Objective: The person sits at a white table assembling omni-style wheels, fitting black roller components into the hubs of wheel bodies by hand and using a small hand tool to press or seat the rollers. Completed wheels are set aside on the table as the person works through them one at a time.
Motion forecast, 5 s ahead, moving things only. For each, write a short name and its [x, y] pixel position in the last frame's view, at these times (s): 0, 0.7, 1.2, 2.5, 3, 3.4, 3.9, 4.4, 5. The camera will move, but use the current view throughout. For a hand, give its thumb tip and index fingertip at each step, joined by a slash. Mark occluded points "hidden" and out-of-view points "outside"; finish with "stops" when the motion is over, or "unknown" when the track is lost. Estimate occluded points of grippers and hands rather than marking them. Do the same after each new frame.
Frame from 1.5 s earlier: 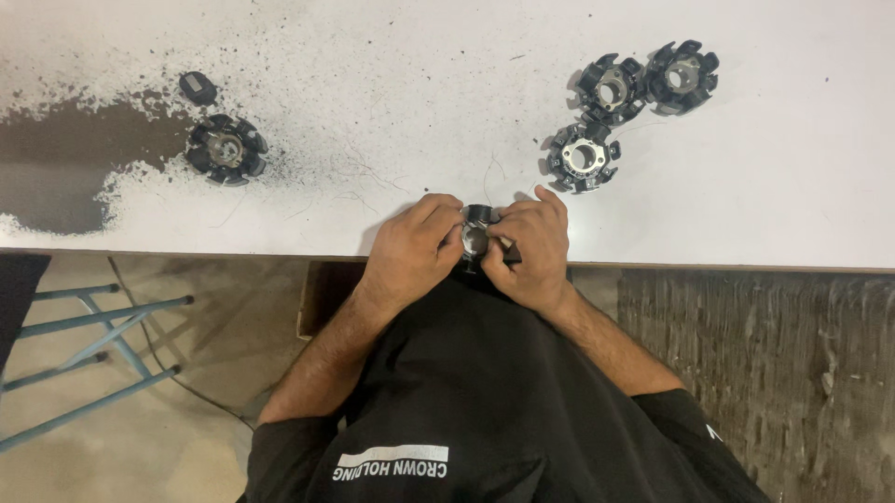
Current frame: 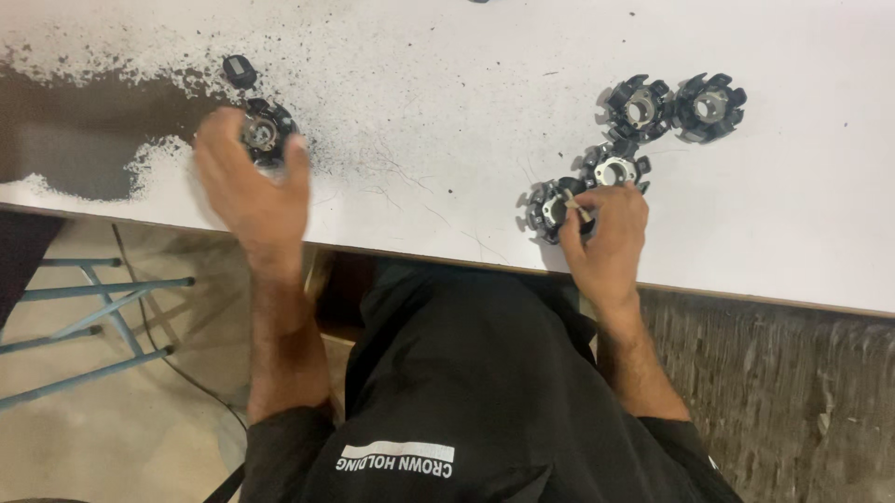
black wheel body with metal hub: [558, 210] [652, 167] [655, 186] [655, 186] [646, 192] [646, 191] [647, 188] [649, 188] [707, 216]
black wheel body with metal hub: [263, 133] [466, 207] [483, 230] [478, 230] [472, 235] [473, 235] [473, 235] [469, 236] [465, 237]
black wheel body with metal hub: [638, 109] [638, 109] [638, 109] [638, 109] [645, 107] [645, 104] [649, 106] [651, 118] [702, 147]
black wheel body with metal hub: [708, 108] [708, 108] [708, 108] [708, 108] [802, 88] [803, 88] [801, 88] [821, 102] outside
small blade tool with taped handle: [578, 208] [679, 163] [624, 212] [528, 209] stops
left hand: [293, 126]/[236, 108] [453, 225]/[476, 137] [497, 265]/[505, 210] [502, 258]/[491, 191] [493, 261]/[485, 199] [492, 261]/[487, 200] [494, 260]/[488, 201] [488, 260]/[483, 201] [480, 261]/[477, 205]
right hand: [572, 213]/[582, 202] [675, 171]/[689, 157] [618, 222]/[633, 216] [662, 200]/[652, 114] [648, 196]/[657, 107] [649, 193]/[658, 102] [649, 185]/[653, 108] [645, 188]/[645, 130] [701, 214]/[696, 154]

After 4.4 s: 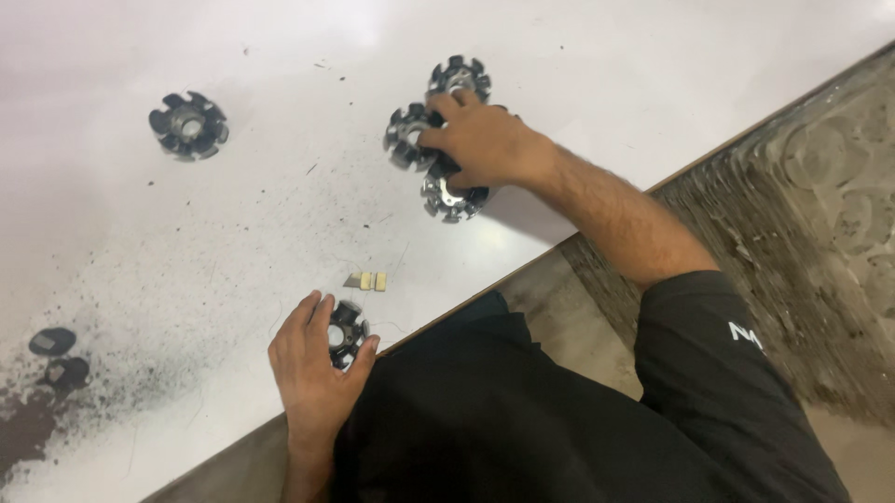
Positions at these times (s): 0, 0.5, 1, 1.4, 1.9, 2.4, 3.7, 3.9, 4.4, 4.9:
black wheel body with metal hub: [454, 190] [513, 180] hidden hidden hidden hidden hidden hidden hidden hidden
black wheel body with metal hub: [338, 335] [338, 337] [339, 336] [335, 328] [327, 321] [342, 315] [356, 317] stops
black wheel body with metal hub: [415, 137] [476, 127] hidden hidden hidden hidden hidden hidden hidden hidden
black wheel body with metal hub: [459, 85] [516, 72] hidden hidden hidden hidden hidden hidden hidden hidden
small blade tool with taped handle: [366, 281] [366, 281] [366, 281] [366, 281] [360, 276] [380, 285] [381, 314] [381, 313] [368, 312] [380, 295]
left hand: [374, 339]/[327, 300] [371, 343]/[327, 304] [372, 343]/[324, 299] [374, 339]/[307, 291] [362, 331]/[302, 298] [356, 317]/[334, 306] [360, 312]/[351, 313] [357, 314]/[348, 315] [356, 315]/[347, 316] [345, 309]/[328, 300]
right hand: [459, 187]/[423, 145] [515, 177]/[474, 136] [572, 49]/outside [464, 200]/[465, 163] [381, 281]/[377, 261] [387, 293]/[390, 274] [379, 311]/[372, 306] [379, 313]/[372, 306] [379, 314]/[367, 310] [380, 295]/[378, 287]

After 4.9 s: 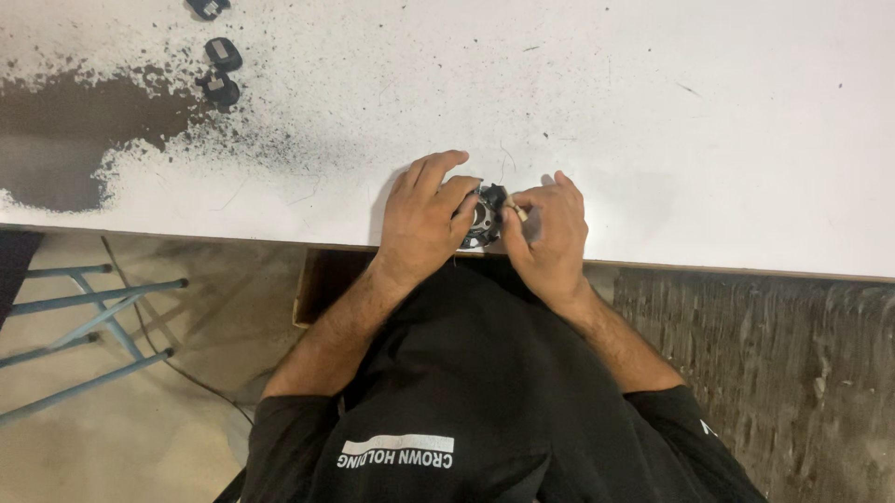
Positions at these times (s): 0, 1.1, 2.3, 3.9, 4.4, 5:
black wheel body with metal hub: outside outside outside outside outside [508, 117]
small blade tool with taped handle: [517, 210] [499, 215] [499, 226] [827, 211] [831, 211] [834, 210]
left hand: [473, 201]/[468, 183] [471, 218]/[470, 206] [457, 213]/[453, 207] [213, 210]/[188, 186] [451, 51]/outside [519, 158]/[532, 42]
right hand: [510, 210]/[519, 201] [497, 224]/[503, 215] [492, 230]/[497, 220] [823, 213]/[850, 210] [831, 215]/[852, 205] [837, 213]/[857, 202]

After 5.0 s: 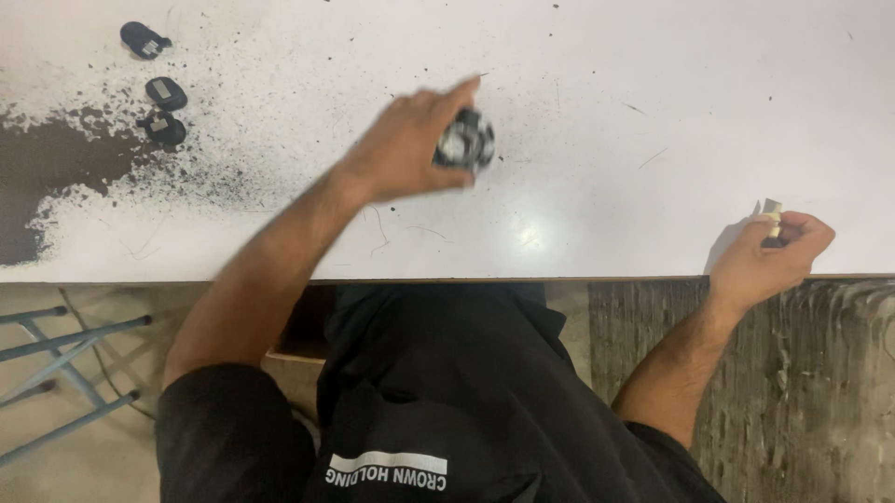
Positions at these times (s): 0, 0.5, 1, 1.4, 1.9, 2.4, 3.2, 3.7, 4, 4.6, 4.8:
black wheel body with metal hub: [463, 142] [430, 250] [430, 249] [433, 246] [435, 246] [434, 246] [431, 245] [426, 247] [433, 245] [426, 249] [429, 253]
small blade tool with taped handle: [772, 217] [610, 210] [470, 239] [481, 235] [468, 260] [465, 259] [457, 246] [493, 237] [488, 225] [469, 241] [468, 240]
left hand: [476, 184]/[478, 72] [418, 285]/[463, 200] [437, 251]/[425, 245] [439, 253]/[429, 238] [437, 248]/[431, 235] [444, 250]/[436, 240] [431, 245]/[427, 243] [401, 227]/[396, 206] [433, 237]/[438, 223] [416, 244]/[418, 233] [427, 241]/[431, 230]
right hand: [775, 219]/[791, 209] [613, 218]/[627, 215] [467, 246]/[474, 232] [472, 243]/[483, 231] [460, 258]/[463, 247] [458, 256]/[461, 247] [454, 255]/[457, 246] [487, 241]/[496, 234] [489, 232]/[499, 223] [461, 243]/[466, 233] [461, 244]/[464, 234]

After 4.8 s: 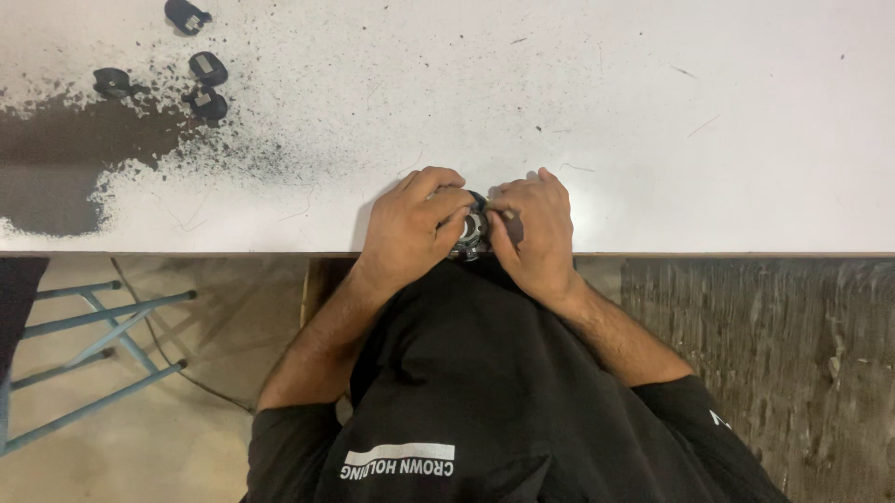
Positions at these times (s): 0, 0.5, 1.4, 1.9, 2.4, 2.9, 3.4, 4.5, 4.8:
black wheel body with metal hub: [463, 225] [467, 228] [467, 227] [466, 225] [620, 156] hidden hidden hidden hidden
small blade tool with taped handle: [502, 212] [494, 233] [483, 235] [483, 235] [634, 160] [799, 175] [801, 174] [805, 165] [808, 165]
small black roller: [207, 105] [207, 105] [207, 105] [207, 105] [207, 105] [207, 105] [207, 105] [436, 153] [495, 165]
small black roller: [186, 15] [186, 15] [186, 15] [186, 15] [186, 15] [186, 15] [186, 15] [355, 8] [503, 95]
left hand: [461, 213]/[465, 201] [454, 214]/[455, 202] [447, 219]/[447, 217] [445, 218]/[444, 217] [362, 212]/[365, 210] [346, 218]/[353, 212] [289, 305]/[296, 302] [411, 73]/[402, 27] [502, 129]/[510, 98]
right hand: [495, 216]/[498, 206] [485, 235]/[490, 229] [478, 239]/[483, 230] [474, 237]/[478, 228] [632, 174]/[639, 168] [794, 181]/[823, 172] [800, 179]/[824, 170] [805, 175]/[828, 154] [807, 174]/[828, 156]

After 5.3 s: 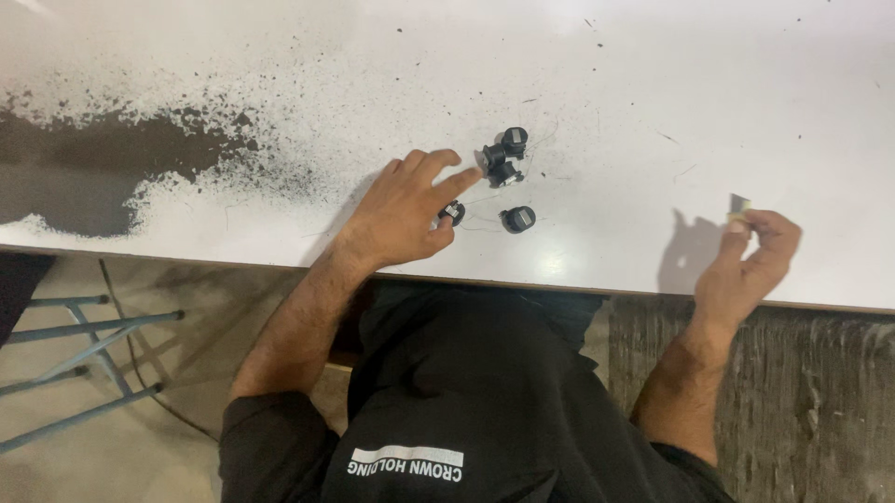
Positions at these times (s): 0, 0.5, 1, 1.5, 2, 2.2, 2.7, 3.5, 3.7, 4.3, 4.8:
small blade tool with taped handle: [738, 211] [537, 250] [507, 244] [528, 255] [504, 286] [502, 285] [499, 286] [497, 278] [496, 277] [521, 241] [507, 243]
small black roller: [450, 214] [454, 234] [490, 263] stops
left hand: [449, 219]/[469, 175] [447, 247]/[462, 222] [477, 279]/[485, 260] [476, 273]/[474, 263] [475, 272]/[475, 264] [475, 271]/[474, 268] [475, 270]/[471, 263] [474, 272]/[473, 267] [474, 272]/[474, 266] [476, 256]/[474, 248] [460, 265]/[462, 261]
right hand: [740, 227]/[742, 217] [544, 269]/[531, 258] [485, 281]/[500, 255] [511, 277]/[516, 263] [495, 285]/[501, 278] [493, 284]/[498, 279] [491, 283]/[497, 281] [494, 282]/[501, 282] [495, 279]/[498, 281] [504, 278]/[513, 257] [483, 276]/[500, 256]

